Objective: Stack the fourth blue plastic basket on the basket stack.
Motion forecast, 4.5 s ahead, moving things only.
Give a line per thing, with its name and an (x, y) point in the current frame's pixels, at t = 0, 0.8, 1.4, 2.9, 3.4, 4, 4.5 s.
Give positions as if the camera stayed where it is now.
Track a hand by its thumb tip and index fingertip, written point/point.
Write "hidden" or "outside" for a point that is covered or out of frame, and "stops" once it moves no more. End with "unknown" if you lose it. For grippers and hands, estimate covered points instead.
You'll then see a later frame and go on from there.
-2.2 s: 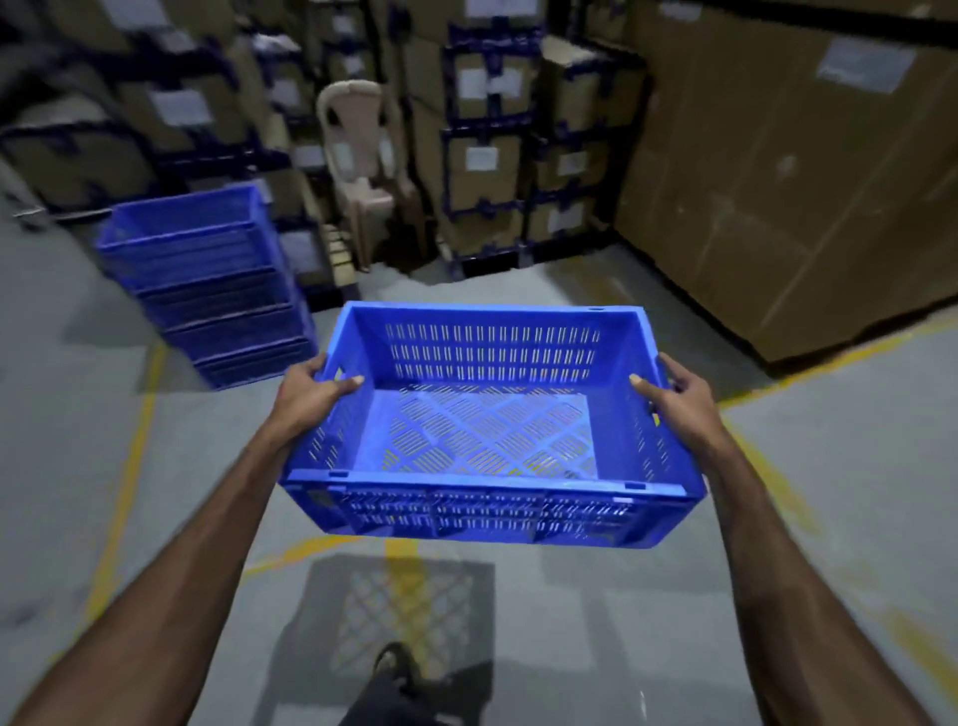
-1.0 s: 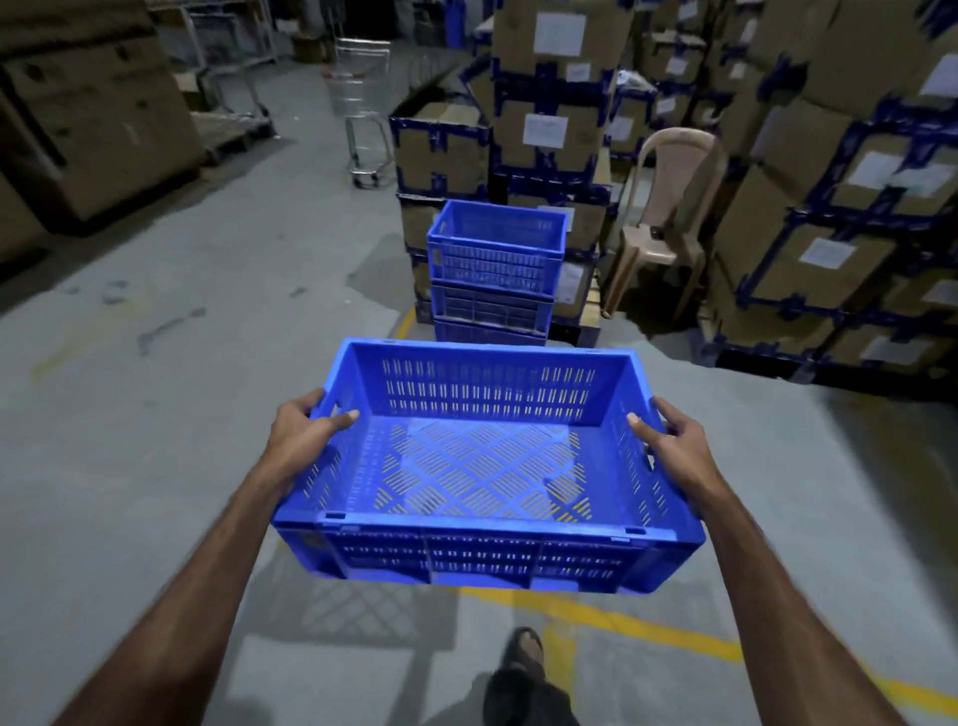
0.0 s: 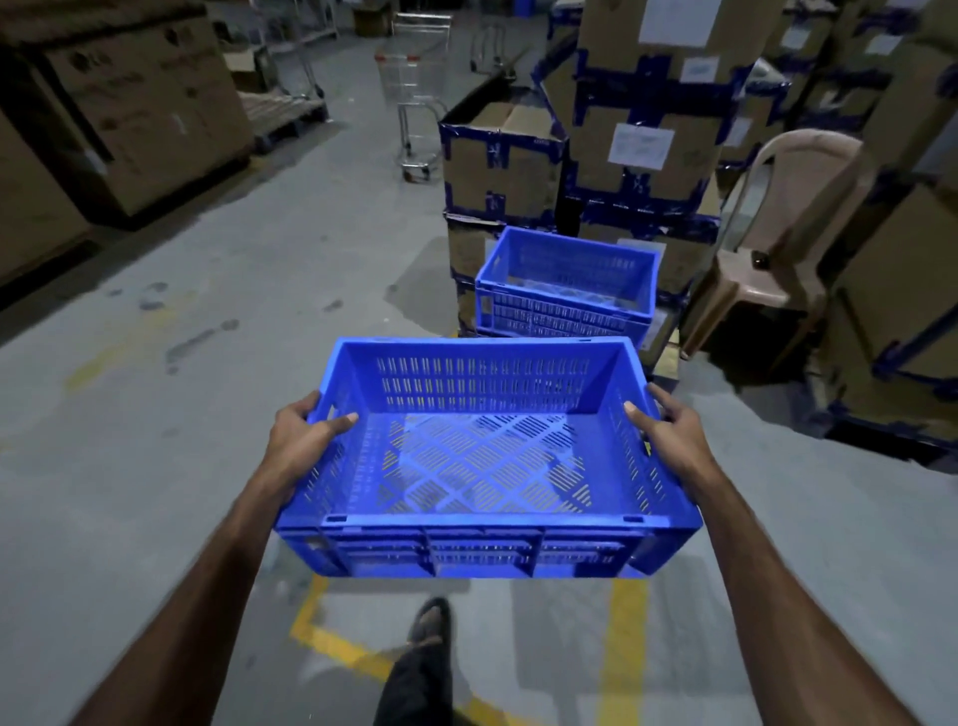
blue plastic basket with slotted bottom: (486, 454) (514, 305) (554, 243) (572, 225) stops
left hand: (356, 418)/(344, 402) (430, 244)/(420, 235) (479, 191)/(476, 184) (501, 196)/(482, 191) (483, 251)/(472, 222) (497, 244)/(477, 217) (494, 251)/(481, 221)
right hand: (629, 402)/(646, 380) (629, 277)/(644, 265) (652, 209)/(673, 207) (643, 230)/(663, 225) (598, 290)/(642, 277) (598, 297)/(651, 283) (610, 289)/(653, 266)

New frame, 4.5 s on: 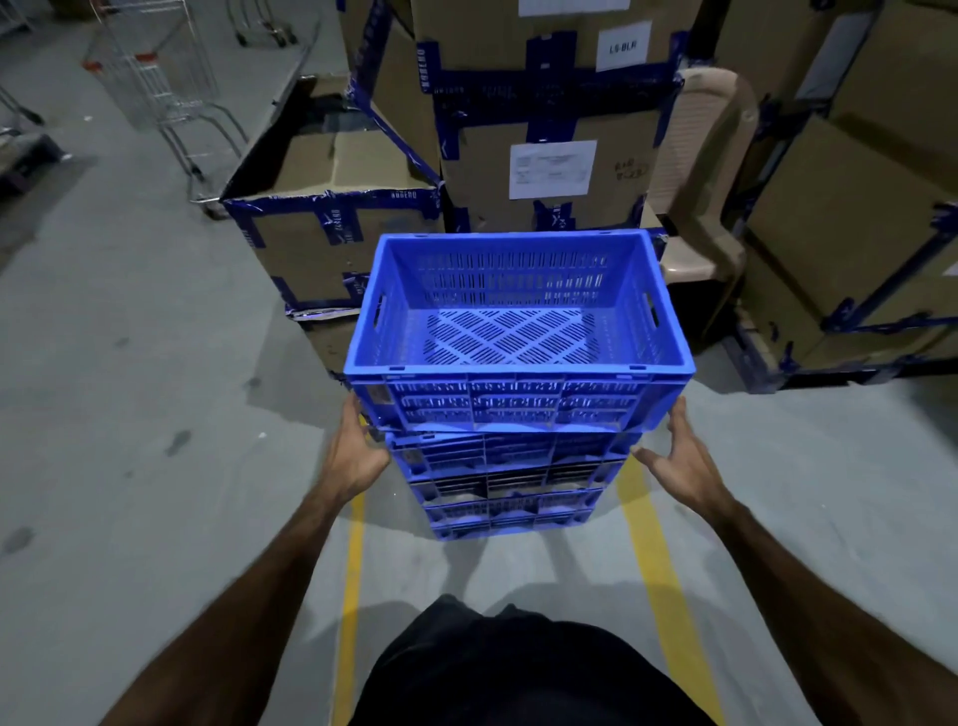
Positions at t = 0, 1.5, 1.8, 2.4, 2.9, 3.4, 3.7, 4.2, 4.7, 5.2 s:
left hand: (416, 444)/(368, 387) (394, 474)/(379, 402) (408, 471)/(383, 402) (412, 471)/(390, 400) (416, 473)/(388, 401) (412, 472)/(387, 402) (380, 470)/(352, 404) (434, 348)/(410, 337) (477, 366)/(446, 379) (478, 368)/(445, 379)
right hand: (621, 442)/(667, 383) (645, 426)/(670, 376) (637, 423)/(665, 368) (643, 424)/(668, 375) (637, 424)/(661, 374) (638, 417)/(660, 369) (663, 407)/(683, 359) (612, 334)/(628, 304) (581, 339)/(592, 338) (582, 341)/(593, 339)

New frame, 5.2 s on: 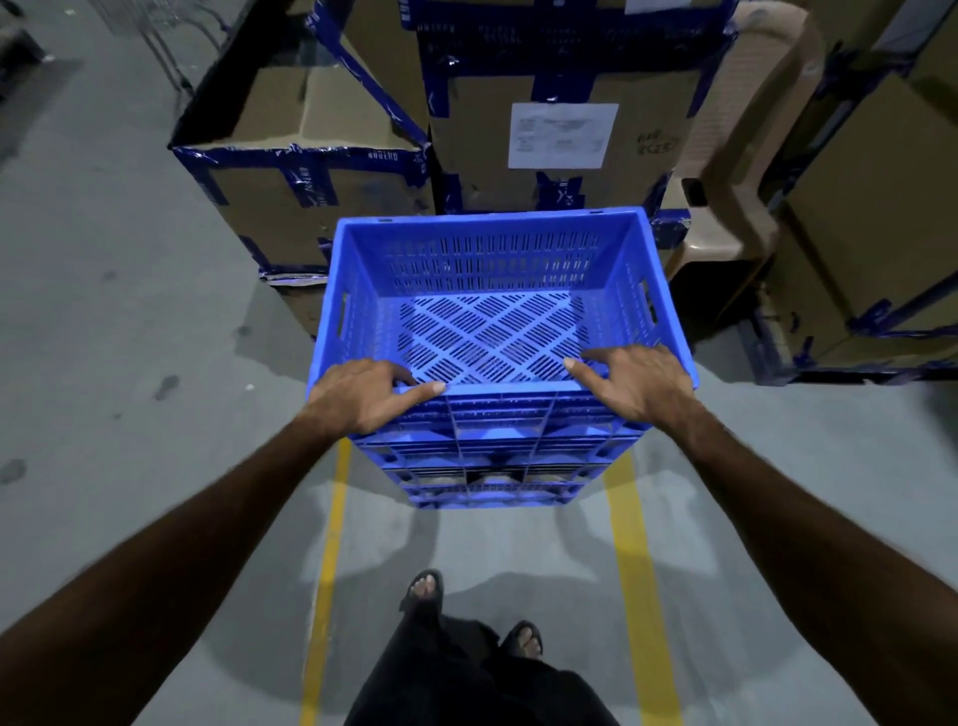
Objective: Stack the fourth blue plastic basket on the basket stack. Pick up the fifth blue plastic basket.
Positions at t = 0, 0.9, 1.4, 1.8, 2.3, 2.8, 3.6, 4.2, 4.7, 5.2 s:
left hand: (443, 385)/(413, 384) (408, 351)/(388, 300) (408, 350)/(389, 297) (458, 281)/(442, 236) (512, 254)/(501, 203) (506, 260)/(502, 202) (506, 290)/(497, 226) (468, 464)/(437, 371) (504, 658)/(493, 523) outside
right hand: (567, 361)/(585, 350) (602, 332)/(622, 289) (603, 330)/(621, 292) (499, 340)/(513, 298) (462, 349)/(486, 349) (459, 348)/(501, 366) (472, 352)/(498, 347) (526, 414)/(559, 353) (601, 647)/(680, 586) outside

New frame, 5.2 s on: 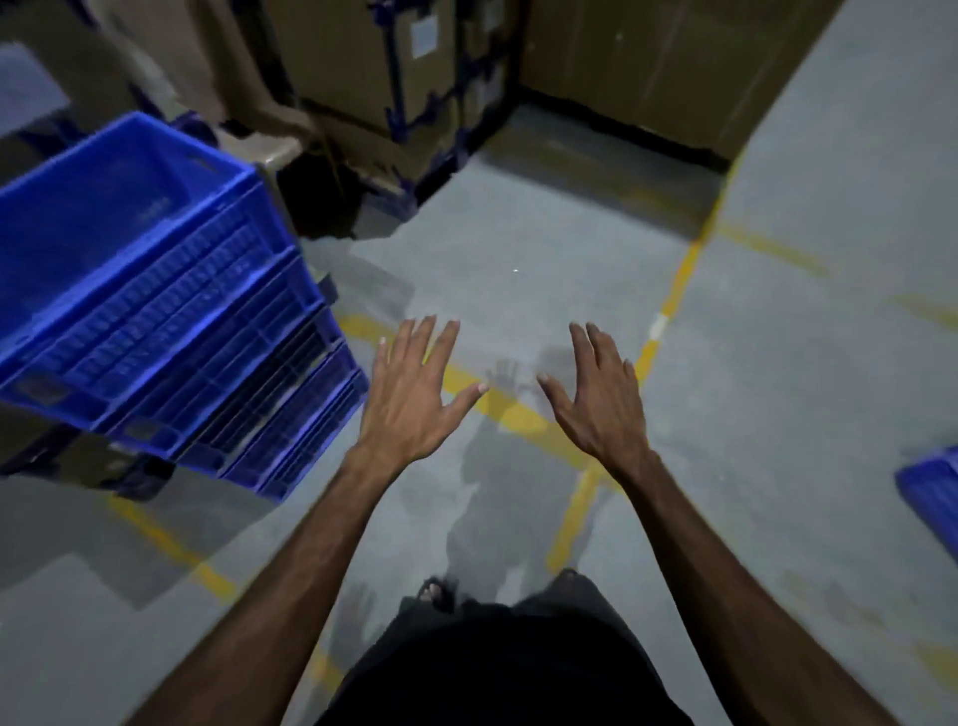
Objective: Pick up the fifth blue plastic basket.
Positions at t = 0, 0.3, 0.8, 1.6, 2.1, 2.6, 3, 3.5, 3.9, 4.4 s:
blue plastic basket with solid bottom: (937, 494) (937, 494) (937, 494) (937, 494) (937, 494) (937, 494) (937, 494) outside outside outside
left hand: (482, 381)/(450, 322) (702, 406)/(678, 336) outside outside outside outside outside outside outside outside
right hand: (545, 373)/(577, 328) (778, 418)/(823, 383) outside outside outside outside outside outside outside outside

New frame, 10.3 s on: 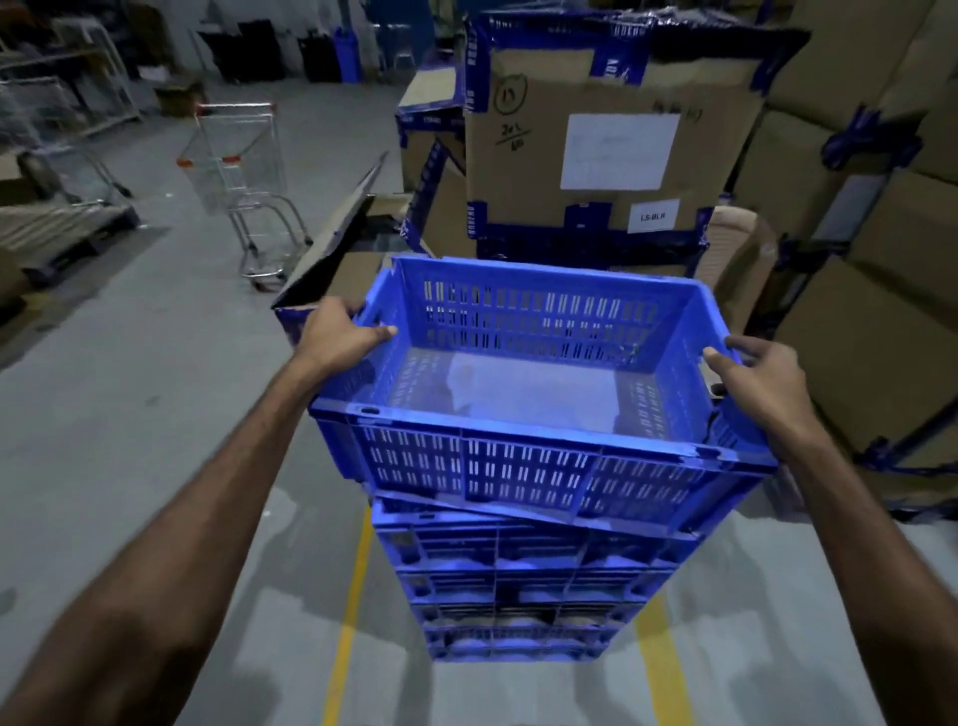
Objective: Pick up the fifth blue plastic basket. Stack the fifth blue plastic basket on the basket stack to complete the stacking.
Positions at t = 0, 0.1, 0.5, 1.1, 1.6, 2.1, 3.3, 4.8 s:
left hand: (393, 330)/(381, 326) (397, 334)/(386, 330) (388, 327)/(386, 316) (381, 440)/(314, 383) (420, 505)/(356, 442) (428, 535)/(361, 466) (423, 548)/(368, 480) (431, 548)/(396, 497)
right hand: (709, 349)/(728, 339) (701, 344)/(720, 335) (697, 344)/(717, 329) (738, 449)/(776, 417) (648, 536)/(730, 491) (675, 523)/(744, 470) (682, 528)/(709, 485) (699, 521)/(707, 492)

